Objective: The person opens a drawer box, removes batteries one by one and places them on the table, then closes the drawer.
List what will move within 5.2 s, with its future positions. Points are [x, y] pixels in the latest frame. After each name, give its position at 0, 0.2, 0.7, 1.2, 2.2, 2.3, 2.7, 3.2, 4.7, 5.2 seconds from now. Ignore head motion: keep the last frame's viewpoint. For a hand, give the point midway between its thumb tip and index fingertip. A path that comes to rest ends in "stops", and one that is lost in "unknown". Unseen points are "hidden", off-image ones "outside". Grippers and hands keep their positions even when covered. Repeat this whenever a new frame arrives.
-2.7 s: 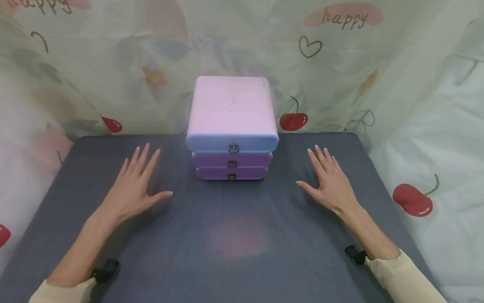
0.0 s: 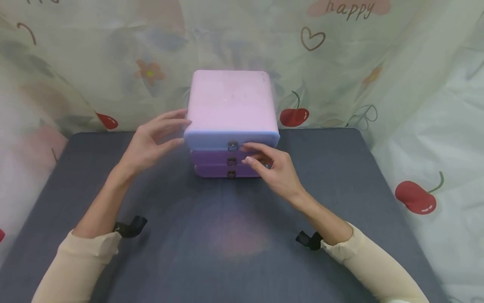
blue plastic drawer: [231, 141] [231, 141] [232, 140] [231, 140] [232, 149] [232, 150] [233, 154] [233, 156] [235, 168] [234, 169]
right hand: [246, 154] [244, 153] [230, 154] [225, 151] [228, 166] [228, 167] [229, 173] [229, 178] [230, 202] [230, 203]

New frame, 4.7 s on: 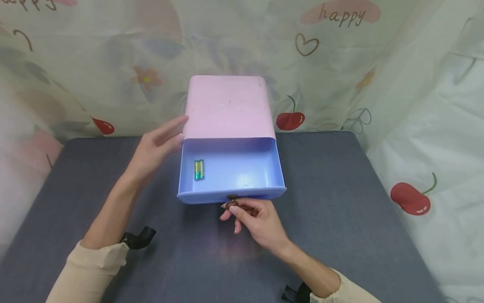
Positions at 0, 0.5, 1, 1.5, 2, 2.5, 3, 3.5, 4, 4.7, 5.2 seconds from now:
right hand: [228, 206] [228, 206] [226, 207] [239, 210] [254, 210] [252, 220] [250, 206] [247, 180] [235, 169] [219, 166] [211, 167]

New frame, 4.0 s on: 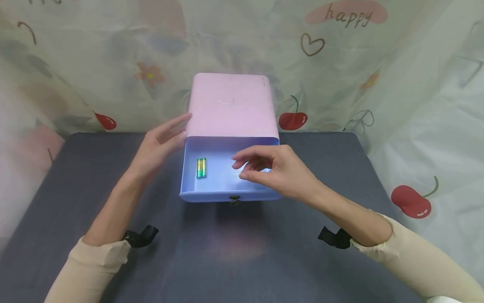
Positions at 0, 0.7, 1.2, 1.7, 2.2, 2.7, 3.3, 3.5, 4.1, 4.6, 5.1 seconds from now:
green and gold battery: [204, 167] [204, 167] [204, 167] [204, 167] [204, 167] [204, 169] [206, 167] [208, 166] [212, 163] [224, 160] [237, 159]
right hand: [238, 169] [222, 165] [214, 166] [210, 167] [207, 166] [206, 169] [208, 168] [209, 167] [214, 166] [226, 163] [239, 162]

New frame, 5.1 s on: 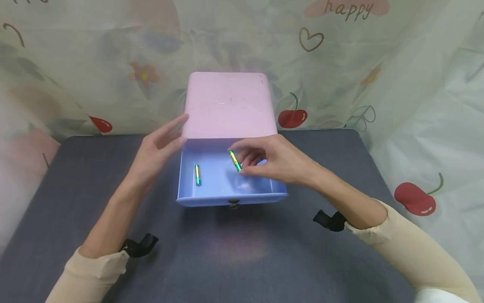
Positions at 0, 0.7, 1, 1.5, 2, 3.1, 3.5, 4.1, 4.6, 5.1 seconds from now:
green and gold battery: [235, 161] [257, 153] [267, 151] [285, 151] [292, 148] [289, 154] [285, 158] hidden hidden hidden
right hand: [237, 163] [259, 157] [268, 154] [283, 152] [292, 150] [288, 155] [283, 158] [279, 161] [278, 164] [277, 165]

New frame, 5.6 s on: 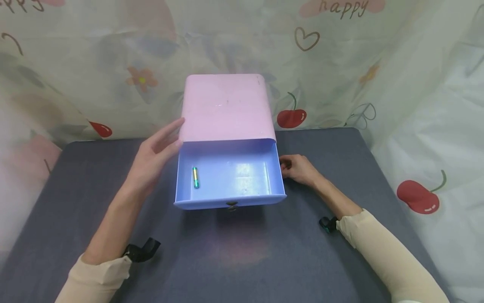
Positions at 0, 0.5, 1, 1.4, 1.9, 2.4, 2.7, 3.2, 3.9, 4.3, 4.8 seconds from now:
right hand: [277, 166] [278, 163] [282, 158] [285, 153] [285, 146] [281, 144] [278, 147] [263, 152] [239, 160] [225, 166] [214, 173]

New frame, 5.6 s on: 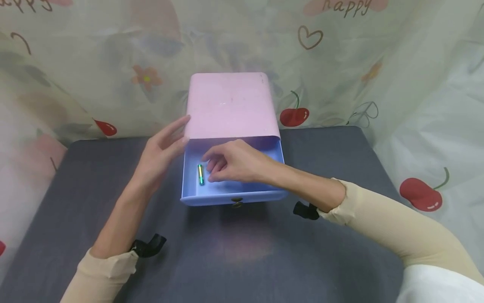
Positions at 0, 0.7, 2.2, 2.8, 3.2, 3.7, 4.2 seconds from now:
green and gold battery: [201, 174] [201, 174] [203, 171] [213, 165] [223, 160] [240, 154] [259, 150]
right hand: [209, 171] [205, 174] [206, 172] [215, 167] [225, 163] [242, 158] [261, 153]

